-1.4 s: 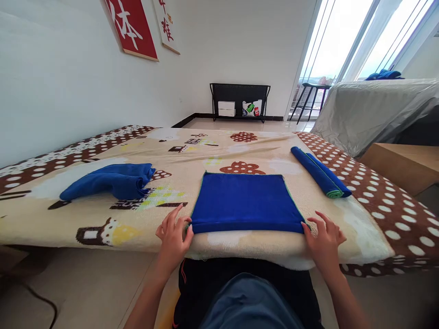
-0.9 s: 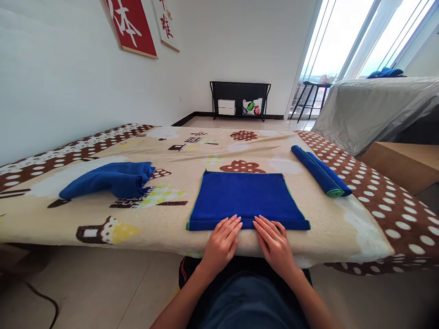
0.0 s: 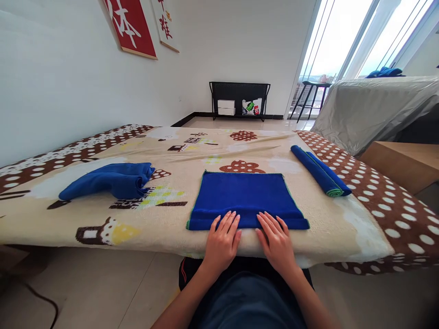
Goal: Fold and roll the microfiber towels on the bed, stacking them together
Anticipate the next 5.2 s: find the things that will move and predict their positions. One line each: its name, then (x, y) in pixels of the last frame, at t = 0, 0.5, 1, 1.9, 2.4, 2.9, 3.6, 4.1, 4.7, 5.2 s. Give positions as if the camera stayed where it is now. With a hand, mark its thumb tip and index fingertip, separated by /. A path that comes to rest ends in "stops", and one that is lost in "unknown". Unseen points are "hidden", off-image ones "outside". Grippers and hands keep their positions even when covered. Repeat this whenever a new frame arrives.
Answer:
left hand: (238, 232)/(241, 217) (211, 227)/(215, 213) (232, 224)/(233, 210) (189, 233)/(199, 222) (186, 228)/(193, 227) (196, 227)/(203, 222) (204, 227)/(208, 214) (248, 228)/(251, 216) (210, 221)/(213, 212) (231, 215)/(231, 205)
right hand: (260, 231)/(257, 216) (278, 227)/(278, 214) (264, 224)/(264, 210) (302, 232)/(296, 224) (306, 230)/(301, 227) (296, 225)/(291, 219) (288, 227)/(288, 215) (253, 226)/(247, 215) (280, 220)/(277, 210) (261, 213)/(260, 204)

